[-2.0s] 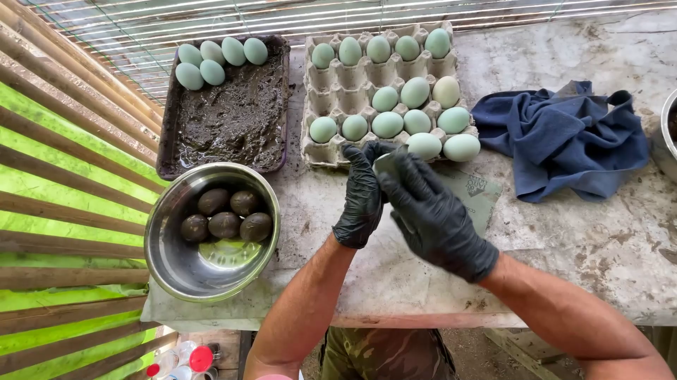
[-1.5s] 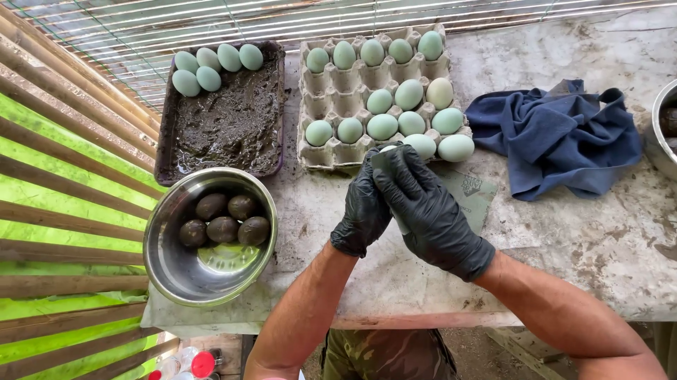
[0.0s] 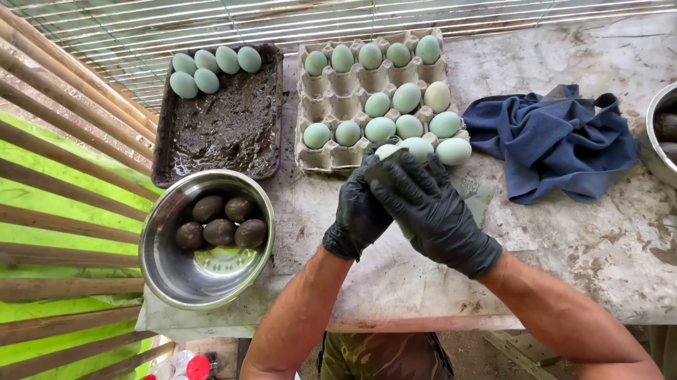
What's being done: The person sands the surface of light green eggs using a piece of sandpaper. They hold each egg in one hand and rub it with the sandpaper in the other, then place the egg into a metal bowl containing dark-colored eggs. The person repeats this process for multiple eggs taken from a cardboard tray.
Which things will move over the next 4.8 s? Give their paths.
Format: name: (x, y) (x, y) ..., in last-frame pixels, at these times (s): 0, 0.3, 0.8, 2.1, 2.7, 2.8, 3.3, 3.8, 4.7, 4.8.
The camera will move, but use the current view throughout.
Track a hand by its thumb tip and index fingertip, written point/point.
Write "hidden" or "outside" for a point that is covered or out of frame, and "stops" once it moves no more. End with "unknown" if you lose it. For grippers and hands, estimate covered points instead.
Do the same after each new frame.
small folded sandpaper piece: (387, 172) (383, 172) (396, 152) (408, 145) (396, 157) (405, 149) (390, 158) (389, 158) (407, 141) (395, 154)
left hand: (379, 146)/(392, 135) (377, 141)/(394, 135) (388, 148)/(388, 132) (393, 159)/(400, 148) (385, 140)/(401, 142) (379, 139)/(399, 149) (381, 145)/(394, 147) (388, 132)/(398, 123) (381, 140)/(395, 137) (378, 142)/(393, 141)
right hand: (395, 205)/(376, 177) (390, 211)/(369, 186) (396, 192)/(383, 159) (421, 174)/(407, 141) (406, 191)/(390, 161) (403, 183)/(388, 152) (397, 198)/(377, 167) (396, 201)/(377, 171) (407, 176)/(400, 140) (394, 195)/(383, 163)

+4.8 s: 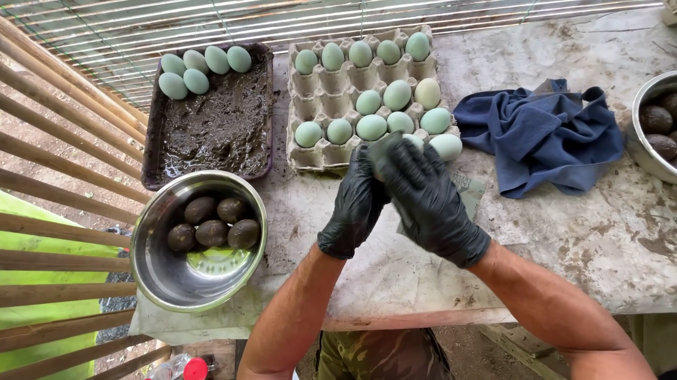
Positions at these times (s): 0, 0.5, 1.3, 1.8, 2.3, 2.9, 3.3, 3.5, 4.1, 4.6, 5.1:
light green egg: (385, 163) (382, 164) (376, 163) (372, 159) (365, 169) (374, 176) (378, 177) (380, 177) (376, 178) (380, 157) (383, 151)
small folded sandpaper piece: (387, 154) (392, 149) (393, 139) (365, 186) (378, 166) (389, 151) (377, 170) (392, 149) (386, 151) (390, 162) (388, 161)
left hand: (370, 143)/(386, 142) (369, 139)/(386, 142) (369, 137)/(383, 129) (354, 140)/(381, 136) (345, 135)/(365, 135) (342, 146)/(371, 145) (341, 149)/(376, 152) (339, 151)/(376, 156) (338, 144)/(380, 158) (346, 144)/(380, 142) (375, 142)/(387, 135)
right hand: (387, 195)/(376, 163) (391, 190)/(378, 155) (388, 182)/(379, 149) (378, 216)/(355, 193) (385, 205)/(362, 181) (386, 195)/(379, 161) (375, 214)/(353, 186) (388, 191)/(376, 155) (389, 195)/(375, 163) (370, 214)/(366, 173) (379, 211)/(370, 175)

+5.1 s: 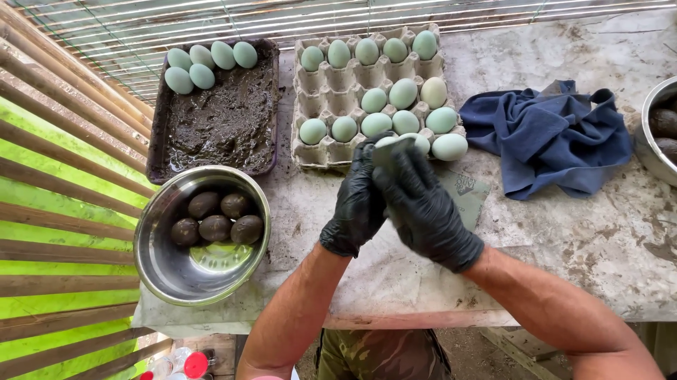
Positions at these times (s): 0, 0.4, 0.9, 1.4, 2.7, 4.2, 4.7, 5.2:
light green egg: (387, 150) (389, 151) (406, 169) (394, 167) (396, 167) (378, 156) (374, 153) (395, 177)
small folded sandpaper piece: (391, 160) (389, 162) (412, 134) (404, 150) (405, 135) (389, 160) (384, 166) (398, 152)
left hand: (379, 140)/(392, 134) (378, 142)/(388, 132) (396, 153)/(404, 142) (382, 150)/(392, 143) (397, 150)/(402, 145) (378, 132)/(397, 139) (366, 136)/(376, 127) (364, 146)/(391, 132)
right hand: (382, 210)/(373, 174) (385, 215)/(376, 174) (411, 179)/(405, 131) (397, 207)/(393, 156) (405, 179)/(391, 141) (380, 206)/(377, 164) (376, 207)/(368, 174) (396, 201)/(386, 155)

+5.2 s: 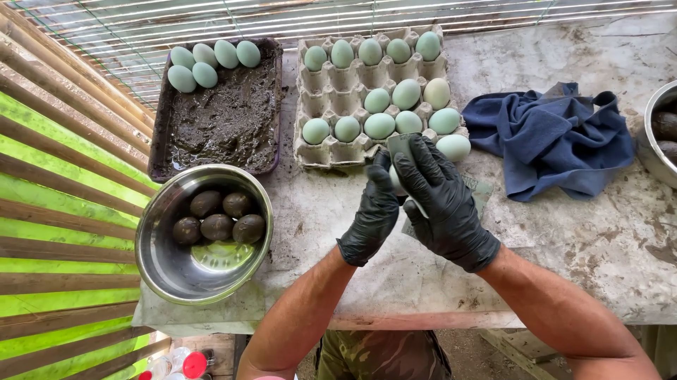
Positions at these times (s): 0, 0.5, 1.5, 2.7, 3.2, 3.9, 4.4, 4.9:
light green egg: (399, 178) (395, 169) (387, 161) (379, 154) (385, 159) (388, 161) (381, 178) (379, 170)
small folded sandpaper piece: (403, 153) (415, 158) (403, 149) (386, 165) (401, 146) (395, 169) (397, 149) (381, 176)
left hand: (368, 147)/(395, 133) (399, 157)/(394, 149) (376, 137)/(400, 137) (374, 133)/(398, 135) (376, 133)/(392, 139) (376, 142)/(395, 146) (348, 146)/(385, 151) (359, 142)/(393, 148)
right hand: (400, 202)/(391, 156) (414, 172)/(401, 148) (389, 202)/(387, 152) (380, 220)/(371, 182) (390, 191)/(384, 149) (390, 203)/(377, 176) (396, 201)/(389, 163) (390, 221)/(370, 194)

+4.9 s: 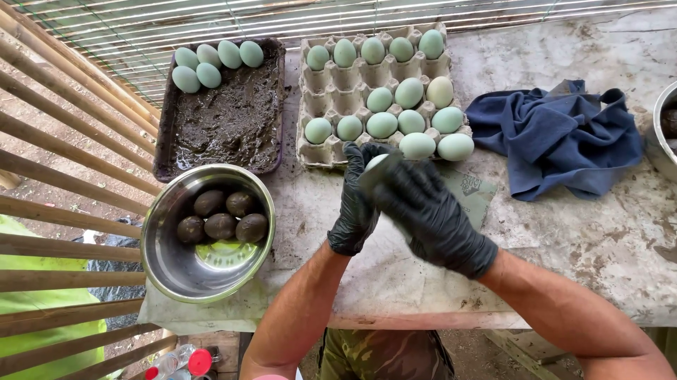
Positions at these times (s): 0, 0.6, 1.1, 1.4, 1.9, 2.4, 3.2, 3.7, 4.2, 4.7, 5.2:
light green egg: (379, 169) (384, 171) (389, 173) (388, 167) (392, 163) (397, 159) (386, 151) (399, 148) (384, 146) (382, 168) (383, 168)
small folded sandpaper piece: (381, 175) (387, 169) (401, 141) (401, 135) (383, 163) (430, 126) (410, 144) (411, 149) (389, 163) (395, 146) (379, 165)
left hand: (358, 141)/(393, 147) (385, 137)/(396, 143) (398, 145)/(403, 154) (382, 145)/(397, 149) (386, 147)/(397, 136) (384, 144)/(398, 133) (381, 147)/(384, 134) (396, 146)/(397, 116) (385, 125)/(395, 125) (385, 142)/(395, 147) (377, 147)/(387, 155)
right hand: (390, 221)/(369, 194) (395, 226)/(376, 192) (406, 197)/(390, 164) (412, 187)/(389, 161) (406, 212)/(376, 188) (436, 157)/(426, 120) (410, 193)/(402, 157) (400, 199)/(391, 162) (388, 205)/(374, 175) (393, 198)/(380, 155) (386, 222)/(367, 185)

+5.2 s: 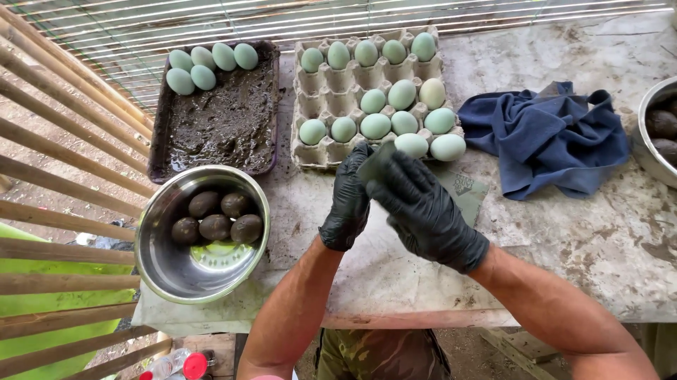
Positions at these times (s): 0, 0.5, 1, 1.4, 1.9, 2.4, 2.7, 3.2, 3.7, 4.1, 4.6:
light green egg: (382, 170) (383, 170) (384, 173) (380, 175) (370, 160) (371, 162) (373, 162) (385, 161) (387, 159) (379, 174) hidden
small folded sandpaper piece: (378, 167) (391, 145) (393, 141) (389, 140) (373, 177) (378, 171) (377, 173) (413, 144) (388, 165) (390, 155) (374, 179)
left hand: (376, 149)/(385, 157) (365, 139)/(394, 149) (355, 142)/(391, 154) (343, 142)/(388, 150) (357, 121)/(379, 140) (368, 123)/(394, 136) (357, 140)/(383, 146) (374, 147)/(387, 143) (377, 144)/(398, 149) (371, 141)/(391, 153) (328, 152)/(377, 157)
right hand: (384, 223)/(365, 186) (389, 197)/(377, 157) (393, 191)/(383, 151) (393, 196)/(384, 152) (387, 219)/(368, 189) (386, 223)/(367, 190) (385, 222)/(365, 193) (410, 181)/(410, 135) (380, 224)/(371, 184) (383, 212)/(373, 168) (383, 245)/(364, 202)

